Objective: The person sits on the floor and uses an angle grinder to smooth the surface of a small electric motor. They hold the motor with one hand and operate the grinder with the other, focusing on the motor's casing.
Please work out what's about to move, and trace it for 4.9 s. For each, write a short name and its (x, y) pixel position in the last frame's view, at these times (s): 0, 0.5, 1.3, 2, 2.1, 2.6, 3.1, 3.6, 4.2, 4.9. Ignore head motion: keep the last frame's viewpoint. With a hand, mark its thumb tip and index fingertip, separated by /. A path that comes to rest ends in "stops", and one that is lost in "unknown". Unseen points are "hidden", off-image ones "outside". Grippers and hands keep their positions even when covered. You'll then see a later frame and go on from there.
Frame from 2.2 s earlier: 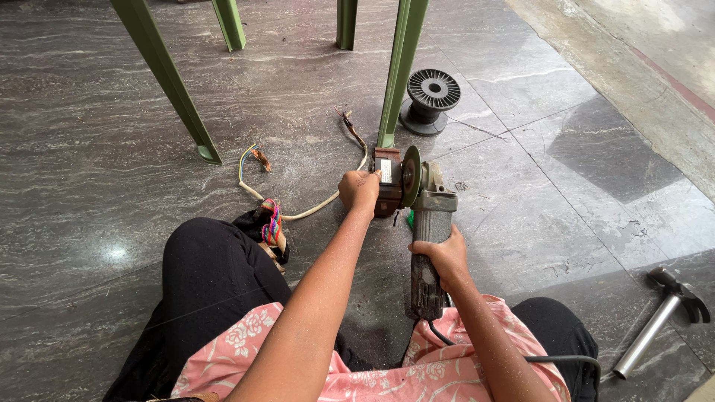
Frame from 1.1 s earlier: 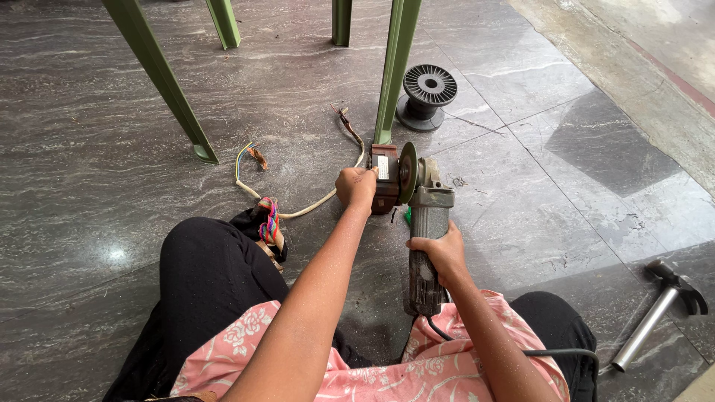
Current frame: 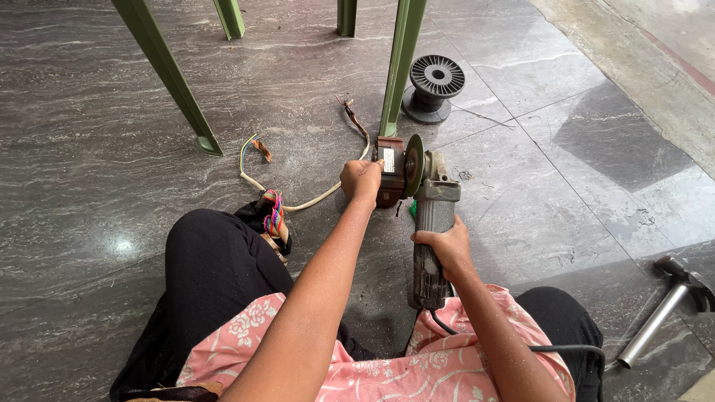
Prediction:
grey angle grinder with green disc: (432, 218) (433, 220) (438, 215) (459, 208) (458, 210) (453, 212) (442, 216) (438, 225) (438, 229) (438, 232)
left hand: (381, 165)/(380, 177) (381, 164)/(378, 180) (381, 164)/(353, 158) (375, 166)/(364, 165) (388, 178)/(375, 175) (388, 186)/(378, 183) stops
right hand: (415, 237)/(432, 219) (415, 236)/(432, 218) (419, 233)/(439, 212) (438, 227)/(456, 212) (437, 227)/(455, 212) (433, 230)/(452, 214) (423, 236)/(441, 216) (420, 245)/(437, 222) (420, 249)/(437, 226) (420, 250)/(437, 230)

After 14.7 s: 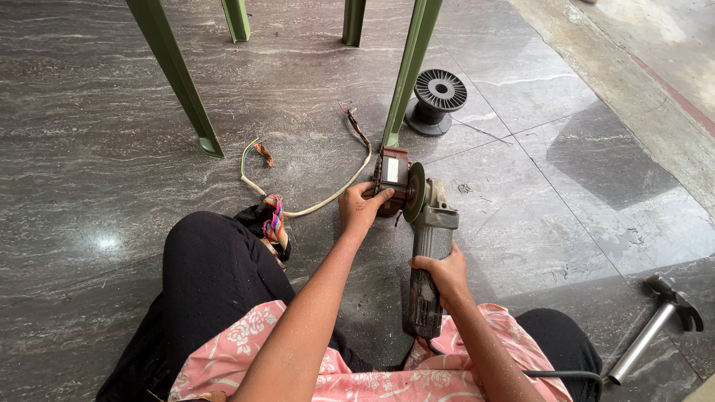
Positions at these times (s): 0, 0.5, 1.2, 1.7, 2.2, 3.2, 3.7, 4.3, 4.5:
grey angle grinder with green disc: (430, 246) (431, 246) (430, 246) (431, 246) (431, 247) (473, 250) (473, 255) (473, 250) (472, 246)
small brown electric motor: (392, 182) (392, 182) (392, 183) (393, 182) (393, 182) (386, 185) (375, 201) stops
left hand: (393, 192)/(382, 191) (393, 193)/(382, 191) (393, 193)/(382, 190) (392, 192)/(383, 189) (393, 192)/(378, 185) (375, 194)/(374, 183) (398, 170)/(388, 173) (356, 189)/(338, 181) (352, 213)/(353, 215)
right hand: (414, 261)/(430, 244) (414, 262)/(431, 245) (414, 262)/(430, 246) (414, 262)/(430, 246) (415, 263)/(431, 246) (454, 260)/(467, 252) (454, 265)/(465, 258) (455, 261)/(465, 253) (454, 260)/(464, 249)

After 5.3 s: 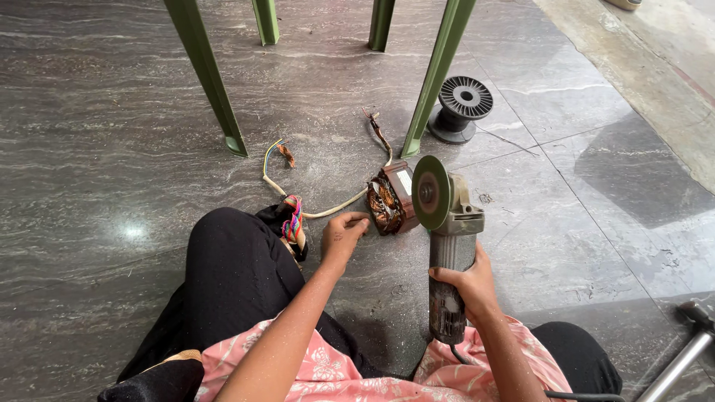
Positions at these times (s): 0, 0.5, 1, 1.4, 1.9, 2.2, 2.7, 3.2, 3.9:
grey angle grinder with green disc: (450, 243) (473, 250) (506, 249) (503, 253) (505, 253) (494, 251) (468, 250) (452, 239) (452, 238)
left hand: (365, 219)/(366, 214) (397, 179)/(401, 164) (384, 202)/(369, 179) (385, 218)/(373, 186) (412, 190)/(379, 177) (396, 174)/(383, 178) (396, 191)/(391, 191) (400, 193)/(396, 200) (401, 195)/(398, 202)
right hand: (433, 273)/(449, 244) (453, 272)/(470, 252) (485, 263)/(499, 252) (484, 266)/(494, 257) (485, 264)/(495, 256) (474, 265)/(487, 255) (447, 269)/(466, 250) (432, 260)/(449, 234) (432, 256)/(448, 233)

